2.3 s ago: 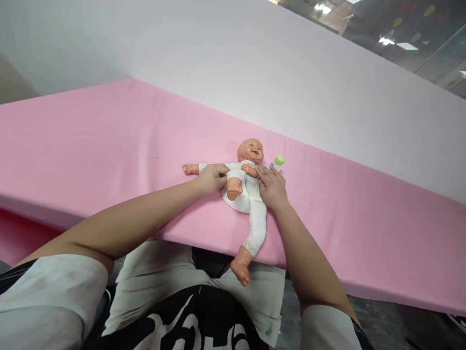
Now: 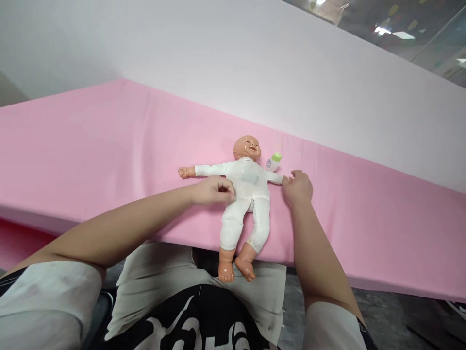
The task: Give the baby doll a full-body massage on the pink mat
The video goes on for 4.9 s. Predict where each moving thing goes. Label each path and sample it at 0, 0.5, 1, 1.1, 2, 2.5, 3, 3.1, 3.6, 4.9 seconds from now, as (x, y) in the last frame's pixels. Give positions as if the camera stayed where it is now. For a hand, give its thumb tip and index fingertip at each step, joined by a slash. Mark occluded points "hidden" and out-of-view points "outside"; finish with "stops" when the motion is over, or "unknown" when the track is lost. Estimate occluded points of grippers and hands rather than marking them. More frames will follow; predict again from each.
baby doll with white cloth body: (248, 185) (232, 177) (233, 176) (237, 175) (235, 178) stops
left hand: (233, 201)/(231, 202) (225, 169)/(220, 160) (226, 175)/(214, 148) (226, 177)/(215, 145) (212, 162)/(208, 139) (214, 159)/(213, 144) (226, 175)/(231, 159) (221, 168)/(223, 150) (208, 151)/(207, 142) unknown
right hand: (282, 179)/(288, 175) (245, 203)/(236, 182) (242, 204)/(239, 192) (253, 189)/(262, 173) (228, 242)/(227, 234) (233, 231)/(236, 217) (245, 199)/(241, 184) (239, 211)/(234, 197) (217, 253)/(217, 241) (218, 247)/(215, 238)

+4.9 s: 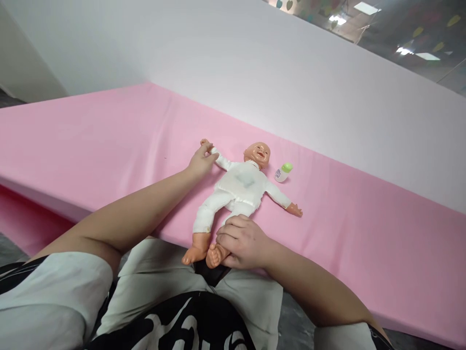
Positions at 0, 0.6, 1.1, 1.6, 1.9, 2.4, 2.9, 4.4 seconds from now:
right hand: (218, 254)/(217, 244) (258, 198)/(265, 179) (249, 206)/(251, 191) (225, 249)/(221, 237) (254, 210)/(257, 193) (245, 209)/(243, 194) (218, 250)/(214, 239) (223, 253)/(223, 243)

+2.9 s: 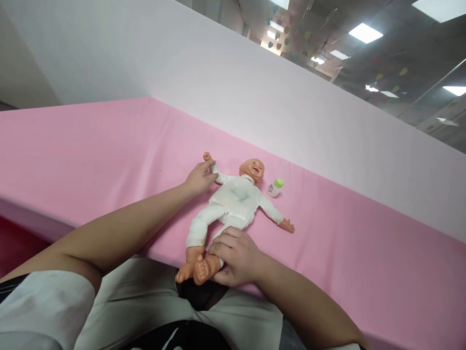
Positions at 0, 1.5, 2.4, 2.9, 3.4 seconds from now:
left hand: (217, 174)/(216, 162) (222, 179)/(219, 155) (221, 179)/(216, 161) (216, 184)/(209, 174) (249, 193)/(242, 181)
right hand: (211, 268)/(208, 255) (217, 271)/(217, 260) (219, 266)/(220, 255) (213, 295)/(209, 260) (250, 203)/(255, 213)

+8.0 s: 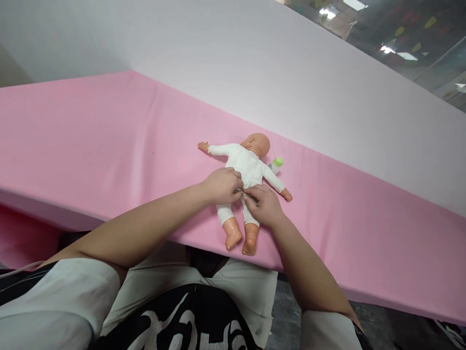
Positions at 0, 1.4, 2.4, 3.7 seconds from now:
left hand: (242, 194)/(237, 193) (242, 183)/(245, 183) (243, 183)/(245, 181) (242, 186)/(248, 171)
right hand: (245, 197)/(242, 194) (251, 189)/(247, 186) (247, 188)/(247, 178) (246, 190)/(249, 172)

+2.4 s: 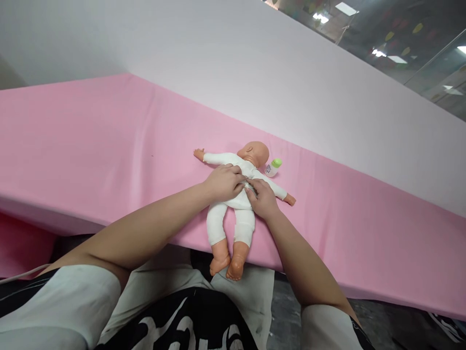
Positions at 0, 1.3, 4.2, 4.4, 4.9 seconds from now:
baby doll with white cloth body: (240, 180) (240, 182) hidden (258, 256) (251, 219)
left hand: (242, 184)/(244, 183) (241, 188)/(247, 173) unknown

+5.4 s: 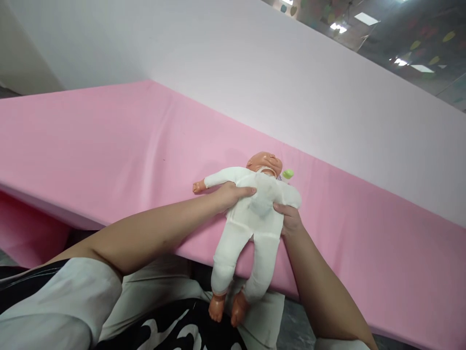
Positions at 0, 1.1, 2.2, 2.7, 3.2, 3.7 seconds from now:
baby doll with white cloth body: (256, 206) (246, 191) (245, 195) stops
left hand: (258, 191)/(256, 190) (243, 176)/(227, 182) (257, 153)/(253, 146) (257, 153)/(255, 147) (252, 154)/(253, 147) (256, 153)/(255, 149)
right hand: (273, 205)/(265, 189) (262, 193)/(264, 200) (265, 155)/(266, 153) (261, 155)/(268, 155) (264, 159)/(268, 154) (266, 156)/(268, 155)

